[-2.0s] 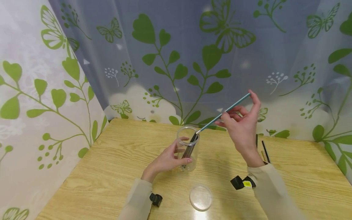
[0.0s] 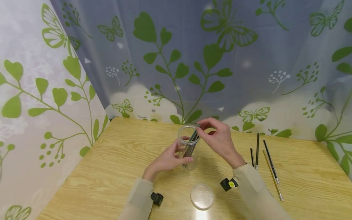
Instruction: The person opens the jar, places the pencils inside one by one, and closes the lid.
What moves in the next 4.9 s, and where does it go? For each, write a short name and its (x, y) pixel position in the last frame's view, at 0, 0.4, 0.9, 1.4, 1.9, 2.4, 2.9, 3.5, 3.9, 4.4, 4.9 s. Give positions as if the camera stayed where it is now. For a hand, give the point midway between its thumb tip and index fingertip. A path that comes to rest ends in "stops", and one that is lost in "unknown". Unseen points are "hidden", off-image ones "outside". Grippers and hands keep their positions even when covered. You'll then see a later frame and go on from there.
yellow pencil: (273, 175) (273, 175) (273, 175) (273, 175) (273, 175) (273, 175) (273, 175) (277, 178) (276, 178) (276, 178) (273, 167)
right hand: (197, 127) (196, 128) (201, 128) (215, 133) (229, 141) (242, 148) (251, 156) (263, 163) (264, 164) (265, 161) (266, 154)

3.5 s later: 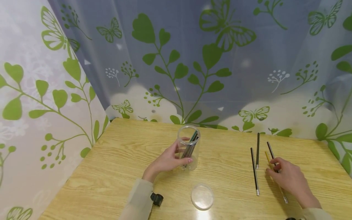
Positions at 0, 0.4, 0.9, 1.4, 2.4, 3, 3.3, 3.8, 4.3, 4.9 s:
yellow pencil: (276, 177) (275, 178) (275, 177) (272, 167) (271, 151) (268, 134) (264, 126) (260, 120) (253, 118) (236, 113)
right hand: (263, 162) (264, 164) (265, 161) (266, 153) (267, 139) (265, 124) (263, 118) (262, 113) (257, 113) (242, 108)

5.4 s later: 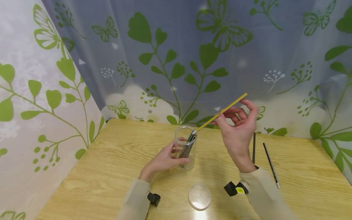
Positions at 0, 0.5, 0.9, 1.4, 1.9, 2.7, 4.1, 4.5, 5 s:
yellow pencil: (220, 114) (208, 115) (204, 118) (198, 122) (196, 124) (191, 133) (188, 144) hidden hidden
right hand: (226, 108) (213, 110) (209, 113) (202, 117) (201, 115) (197, 120) (197, 130) (210, 135) (224, 140)

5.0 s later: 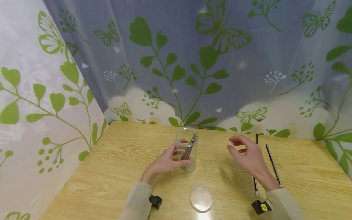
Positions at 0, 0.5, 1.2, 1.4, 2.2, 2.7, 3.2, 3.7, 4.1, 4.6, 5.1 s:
black pencil with silver tip: (255, 183) (255, 183) (254, 173) (253, 173) (255, 172) (253, 166) (251, 149) (246, 132) (241, 119) (231, 108) (217, 105)
right hand: (226, 141) (239, 149) (245, 157) (245, 157) (246, 154) (246, 148) (247, 133) (245, 119) (241, 109) (233, 102) (220, 101)

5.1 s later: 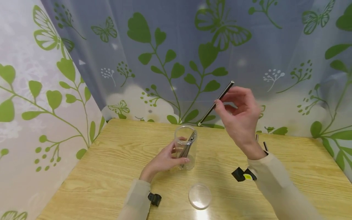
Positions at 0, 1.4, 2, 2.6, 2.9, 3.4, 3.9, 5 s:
black pencil with silver tip: (216, 103) (188, 123) (185, 127) (183, 136) (182, 138) (183, 140) stops
right hand: (219, 99) (187, 117) (182, 120) (180, 127) (179, 128) (181, 129) (181, 131) (202, 132)

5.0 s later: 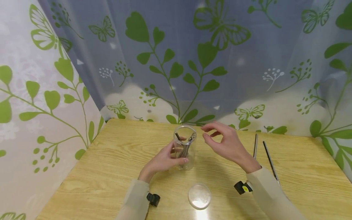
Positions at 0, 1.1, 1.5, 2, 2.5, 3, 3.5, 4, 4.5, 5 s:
black and silver striped pencil: (255, 149) (255, 149) (255, 149) (255, 152) (255, 152) (255, 153) (255, 151) (252, 141) (251, 131) (250, 124)
right hand: (201, 132) (237, 140) (245, 140) (249, 141) (251, 143) (251, 143) (250, 139) (250, 132) (249, 125) (248, 119)

